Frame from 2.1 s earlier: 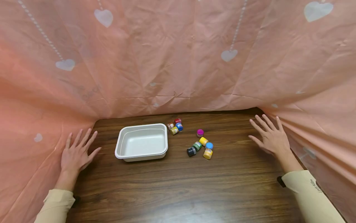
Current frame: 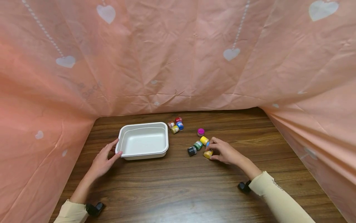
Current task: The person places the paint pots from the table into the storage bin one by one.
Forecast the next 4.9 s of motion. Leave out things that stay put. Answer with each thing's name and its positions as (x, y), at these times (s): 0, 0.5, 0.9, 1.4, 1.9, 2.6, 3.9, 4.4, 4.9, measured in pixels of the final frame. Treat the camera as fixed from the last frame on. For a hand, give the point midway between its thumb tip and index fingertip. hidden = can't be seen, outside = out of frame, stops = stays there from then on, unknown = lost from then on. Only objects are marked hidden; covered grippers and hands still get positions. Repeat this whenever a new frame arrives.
white plastic storage bin: (142, 141) (142, 140) (143, 141) (142, 141) (143, 142) (144, 143) (146, 149) stops
yellow paint pot: (208, 154) (208, 154) (209, 155) (208, 155) (204, 148) (192, 139) (149, 129) (135, 134) (133, 140)
left hand: (123, 146) (123, 145) (124, 146) (124, 145) (124, 146) (125, 148) (126, 154) stops
right hand: (211, 156) (210, 157) (211, 157) (210, 156) (206, 149) (194, 138) (152, 129) (138, 134) (136, 140)

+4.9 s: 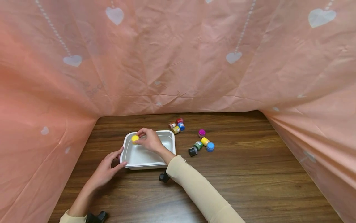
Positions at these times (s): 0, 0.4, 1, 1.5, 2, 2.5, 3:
right hand: (138, 139) (138, 142) (139, 144) (139, 146) (139, 146) (139, 145) (144, 143)

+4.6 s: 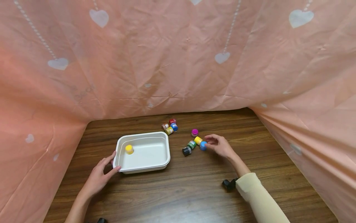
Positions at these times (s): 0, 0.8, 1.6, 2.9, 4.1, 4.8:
light blue paint pot: (204, 146) (204, 146) (204, 142) (181, 138) (142, 144) (129, 151)
right hand: (208, 141) (207, 144) (208, 139) (184, 136) (144, 142) (131, 151)

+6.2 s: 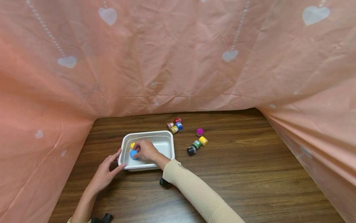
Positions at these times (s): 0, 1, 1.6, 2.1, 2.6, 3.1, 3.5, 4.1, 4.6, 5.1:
right hand: (136, 154) (136, 153) (137, 152) (145, 146) (174, 137) (200, 136) (208, 139) (207, 140) (208, 140) (209, 138)

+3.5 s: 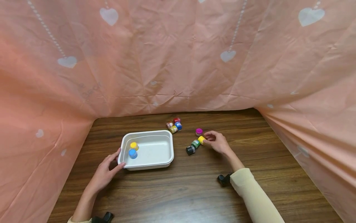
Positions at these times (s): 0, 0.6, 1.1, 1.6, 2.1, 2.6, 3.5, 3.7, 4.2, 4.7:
yellow paint pot: (202, 140) (202, 140) (203, 140) (204, 138) (203, 135) (200, 134) (187, 131) (182, 131) (170, 133) (159, 137)
right hand: (207, 138) (206, 140) (207, 140) (208, 137) (208, 135) (204, 132) (191, 130) (187, 130) (174, 132) (162, 136)

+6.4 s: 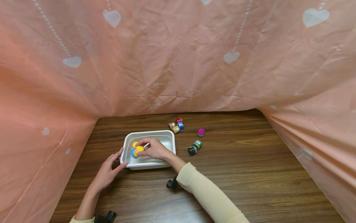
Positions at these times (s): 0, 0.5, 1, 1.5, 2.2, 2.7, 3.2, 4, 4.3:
yellow paint pot: (139, 152) (138, 156) (139, 158) (139, 159) (136, 159) stops
right hand: (139, 151) (139, 156) (140, 159) (141, 160) (141, 159) (140, 159) (140, 159) (163, 144) (185, 139)

